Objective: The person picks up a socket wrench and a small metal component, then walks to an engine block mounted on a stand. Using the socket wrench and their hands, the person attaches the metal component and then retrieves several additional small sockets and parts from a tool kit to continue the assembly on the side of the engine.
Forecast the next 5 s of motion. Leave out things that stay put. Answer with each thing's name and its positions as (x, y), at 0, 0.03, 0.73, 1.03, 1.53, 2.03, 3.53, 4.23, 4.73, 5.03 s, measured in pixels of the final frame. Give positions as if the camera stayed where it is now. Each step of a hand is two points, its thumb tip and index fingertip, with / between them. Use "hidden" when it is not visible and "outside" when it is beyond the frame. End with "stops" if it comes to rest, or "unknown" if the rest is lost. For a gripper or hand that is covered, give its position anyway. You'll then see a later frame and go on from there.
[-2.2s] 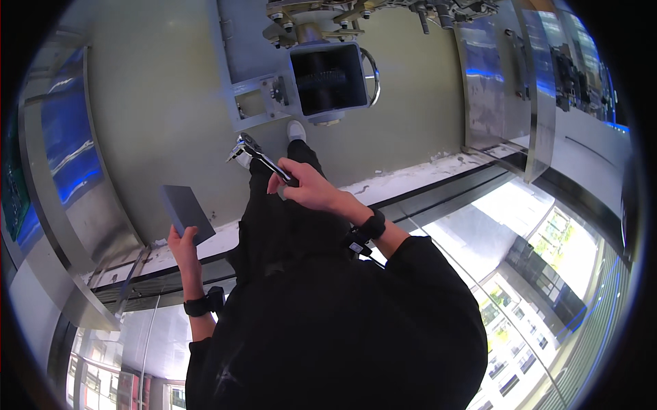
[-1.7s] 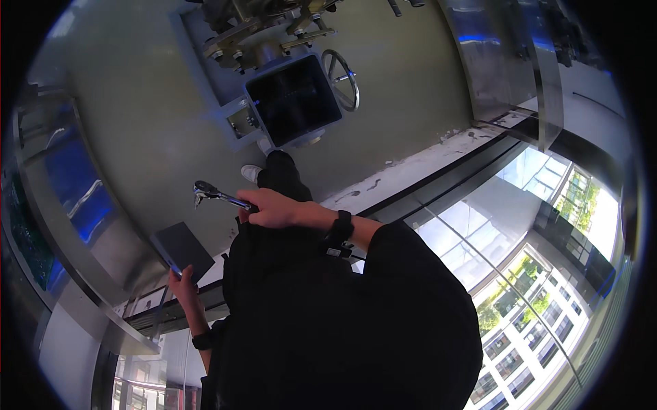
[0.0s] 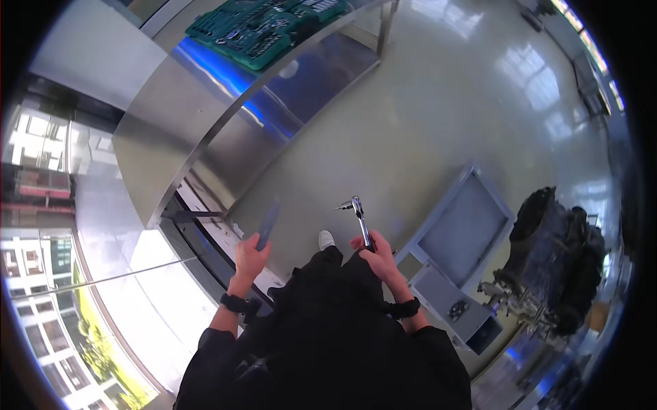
grey square metal cover: (268, 223) (261, 218) (186, 151) (180, 147) (177, 146) (172, 144) hidden hidden hidden hidden
chrome ratchet socket wrench: (362, 222) (348, 213) (200, 88) (198, 87) (198, 91) (195, 78) (207, 112) hidden hidden hidden
left hand: (268, 244)/(260, 247) (261, 239)/(254, 241) (194, 173)/(193, 171) (189, 168)/(187, 167) (185, 154)/(183, 152) (204, 118)/(204, 116) (294, 196)/(297, 194) (440, 322)/(443, 322) (462, 328)/(471, 315) (451, 344)/(453, 330)
right hand: (362, 252)/(359, 242) (355, 244)/(353, 234) (249, 132)/(248, 126) (243, 122)/(242, 118) (241, 121)/(241, 117) (234, 114)/(239, 111) (305, 261)/(308, 259) (384, 356)/(387, 354) (448, 360)/(458, 355) (464, 338)/(477, 328)

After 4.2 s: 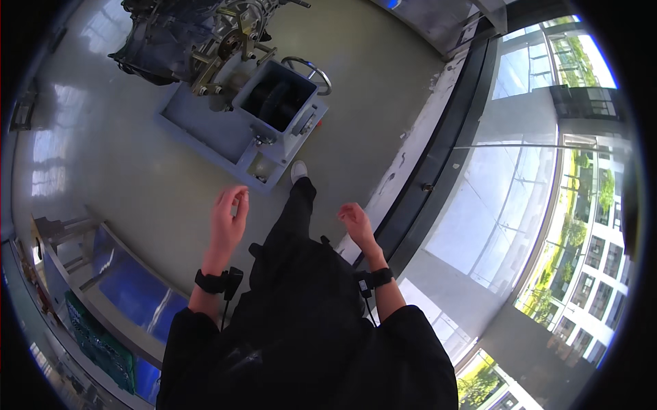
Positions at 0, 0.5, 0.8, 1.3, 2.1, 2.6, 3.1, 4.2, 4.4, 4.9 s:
chrome handwheel with crank handle: (307, 75) (307, 75) (307, 75) (311, 78) (318, 83) (316, 81) (310, 72) (309, 79) stops
left hand: (246, 199)/(246, 192) (262, 146)/(241, 138) (292, 153)/(271, 155) (299, 136)/(276, 144) (307, 136)/(267, 135) (305, 135)/(268, 133) (303, 131)/(263, 135) (300, 131)/(267, 136) (304, 133)/(269, 138) (306, 136)/(273, 141)
right hand: (344, 214)/(342, 209) (360, 107)/(352, 93) (330, 85)/(314, 71) (325, 95)/(314, 87) (329, 97)/(327, 93) (322, 94)/(322, 92) (311, 88)/(314, 85) (330, 96)/(328, 96) (336, 100)/(332, 101) (352, 98)/(350, 101)

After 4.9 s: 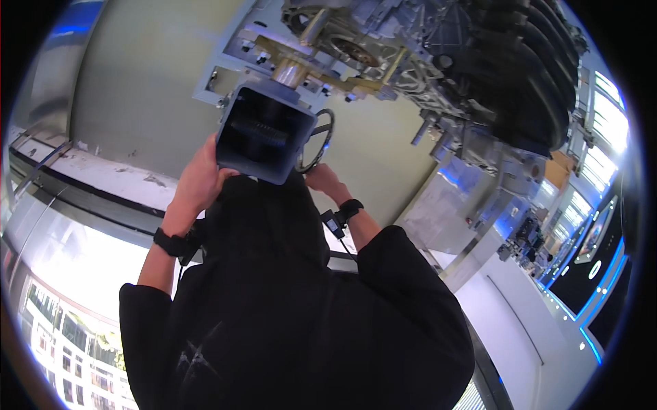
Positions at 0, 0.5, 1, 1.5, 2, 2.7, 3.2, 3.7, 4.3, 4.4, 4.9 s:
left hand: (234, 169)/(221, 132) (233, 168)/(218, 131) (235, 168)/(222, 132) (234, 168)/(220, 130) (236, 169)/(222, 130) (237, 168)/(238, 148) (252, 140)/(266, 131) (245, 141)/(263, 125) (120, 179)/(215, 111) (108, 192)/(212, 114) (237, 155)/(195, 98)
right hand: (307, 180)/(304, 175) (312, 179)/(310, 173) (300, 173)/(311, 170) (296, 177)/(306, 171) (302, 169)/(307, 167) (303, 163)/(311, 169) (303, 167)/(307, 170) (306, 172)/(308, 173) (309, 167)/(312, 169) stops

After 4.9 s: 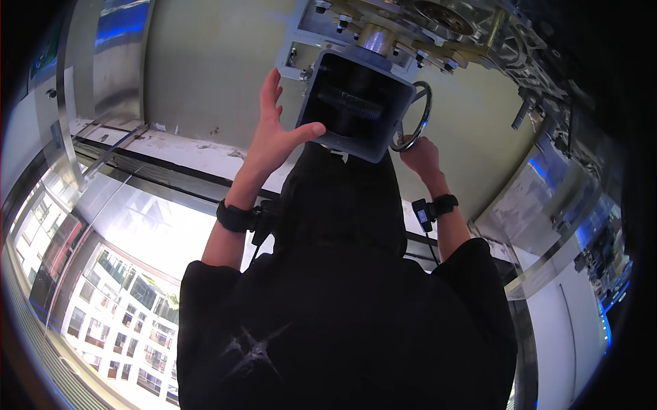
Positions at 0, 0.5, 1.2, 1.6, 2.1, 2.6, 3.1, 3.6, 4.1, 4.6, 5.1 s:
left hand: (326, 128)/(273, 70) (311, 121)/(267, 68) (178, 160)/(230, 80) (302, 154)/(308, 90) (290, 128)/(309, 112) (274, 116)/(295, 88) (301, 110)/(304, 77) (306, 112)/(312, 78) (309, 120)/(315, 83) (303, 123)/(310, 84) (297, 124)/(306, 86)
right hand: (404, 144)/(405, 147) (402, 145)/(406, 147) (398, 144)/(406, 147) (398, 147)/(401, 148) (406, 148)/(407, 144) (400, 161)/(415, 144) (403, 159)/(415, 142) (404, 162)/(415, 146) (403, 164)/(417, 150) (403, 163)/(424, 152) (427, 163)/(418, 150)

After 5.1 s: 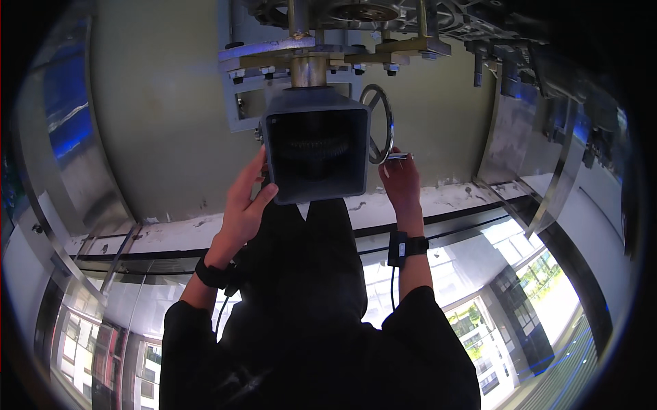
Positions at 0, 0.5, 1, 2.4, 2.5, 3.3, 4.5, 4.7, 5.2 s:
left hand: (272, 187)/(263, 147) (256, 177)/(245, 145) (243, 172)/(232, 145) (258, 180)/(247, 148) (257, 180)/(246, 148) (251, 180)/(239, 152) (270, 143)/(265, 111) (274, 145)/(265, 109) (275, 142)/(265, 104)
right hand: (410, 156)/(395, 148) (403, 146)/(391, 139) (389, 149)/(388, 141) (397, 144)/(385, 147) (396, 144)/(384, 148) (384, 148)/(385, 147) (363, 158)/(366, 153) (360, 163)/(361, 162) (364, 166)/(364, 161)

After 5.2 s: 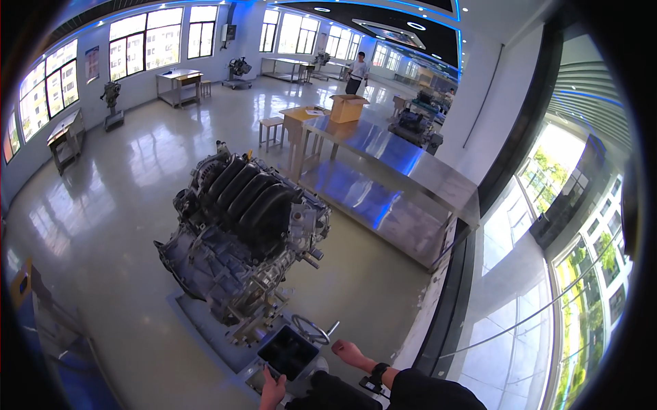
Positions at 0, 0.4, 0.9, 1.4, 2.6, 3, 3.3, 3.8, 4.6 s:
left hand: (283, 377)/(263, 365) (284, 377)/(264, 367) (282, 378)/(263, 368) (284, 387)/(271, 382) (290, 386)/(277, 384) (303, 383)/(290, 380) (305, 377)/(278, 376) (303, 385)/(277, 384) (302, 385)/(277, 383)
right hand: (333, 349)/(332, 348) (335, 355)/(333, 355) (346, 348)/(342, 335) (333, 347)/(330, 339) (337, 338)/(338, 330) (350, 340)/(338, 324) (343, 343)/(338, 329) (333, 351)/(340, 343) (332, 350)/(337, 343)

